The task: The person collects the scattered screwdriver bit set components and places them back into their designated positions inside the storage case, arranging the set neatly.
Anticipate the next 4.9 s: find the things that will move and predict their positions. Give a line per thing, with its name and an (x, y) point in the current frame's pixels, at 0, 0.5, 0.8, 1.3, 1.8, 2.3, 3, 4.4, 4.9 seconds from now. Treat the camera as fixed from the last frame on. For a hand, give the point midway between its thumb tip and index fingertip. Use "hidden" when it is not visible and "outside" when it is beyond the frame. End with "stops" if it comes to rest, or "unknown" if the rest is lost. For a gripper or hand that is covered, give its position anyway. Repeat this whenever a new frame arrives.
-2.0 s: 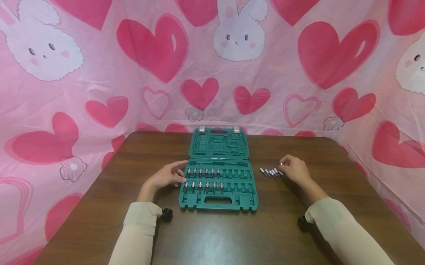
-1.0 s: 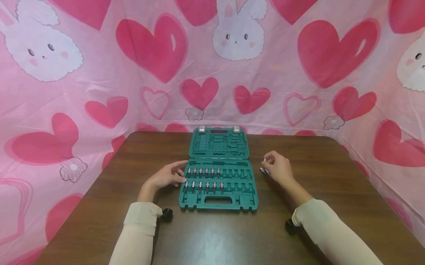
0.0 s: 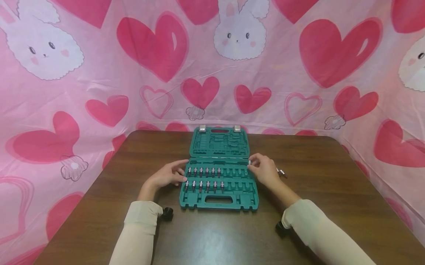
chrome screwdriver bit socket: (250, 162) (244, 165) (241, 165) (236, 165) (232, 166) (228, 167) (227, 168) (224, 171) (224, 172)
right hand: (249, 164) (243, 167) (240, 167) (235, 168) (231, 169) (227, 169) (226, 169) stops

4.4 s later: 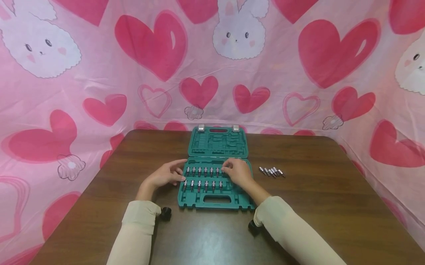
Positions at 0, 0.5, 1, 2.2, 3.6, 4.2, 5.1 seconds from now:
right hand: (222, 169) (222, 170) (224, 170) (227, 167) (252, 167) (258, 169) (270, 172)

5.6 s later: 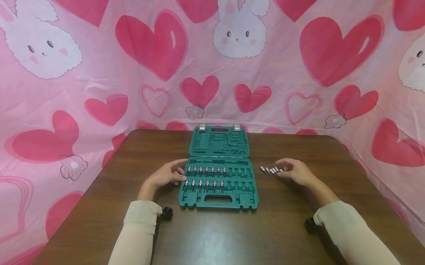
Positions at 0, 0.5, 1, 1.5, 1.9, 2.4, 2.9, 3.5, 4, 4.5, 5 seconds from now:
chrome screwdriver bit socket: (281, 172) (282, 171) (282, 172) (283, 170) (282, 169) (280, 163) (270, 160) (257, 160) (250, 161) (244, 163) (236, 165)
right hand: (278, 170) (281, 172) (281, 173) (283, 173) (284, 170) (281, 165) (271, 161) (257, 161) (250, 162) (244, 164) (236, 166)

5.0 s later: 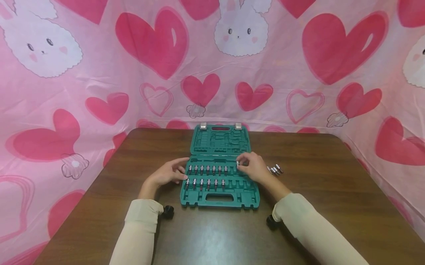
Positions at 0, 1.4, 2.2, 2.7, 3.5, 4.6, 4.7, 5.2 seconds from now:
chrome screwdriver bit socket: (238, 163) (232, 169) stops
right hand: (237, 165) (231, 168) (231, 168) (232, 168) (235, 168) (259, 166) (262, 166) (273, 167)

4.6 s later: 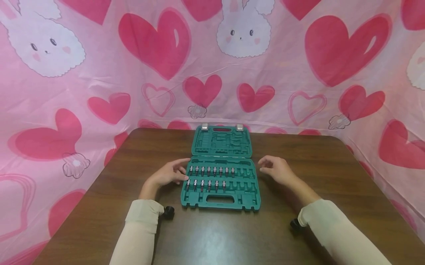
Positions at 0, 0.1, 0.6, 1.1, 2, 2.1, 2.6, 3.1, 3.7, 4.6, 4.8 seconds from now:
chrome screwdriver bit socket: hidden hidden hidden (279, 170) (279, 169) (280, 169) (282, 168) (281, 164) (270, 161) (255, 165) (254, 165)
right hand: (260, 168) (263, 168) (274, 168) (280, 169) (280, 170) (281, 170) (283, 170) (283, 166) (271, 163) (256, 167) (254, 167)

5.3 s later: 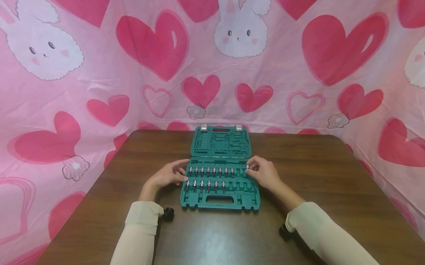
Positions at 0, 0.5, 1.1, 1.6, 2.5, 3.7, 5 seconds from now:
chrome screwdriver bit socket: (248, 167) (244, 168) (241, 169) (238, 170) stops
right hand: (247, 169) (243, 171) (240, 171) (238, 171) (238, 169) (242, 169) (264, 167)

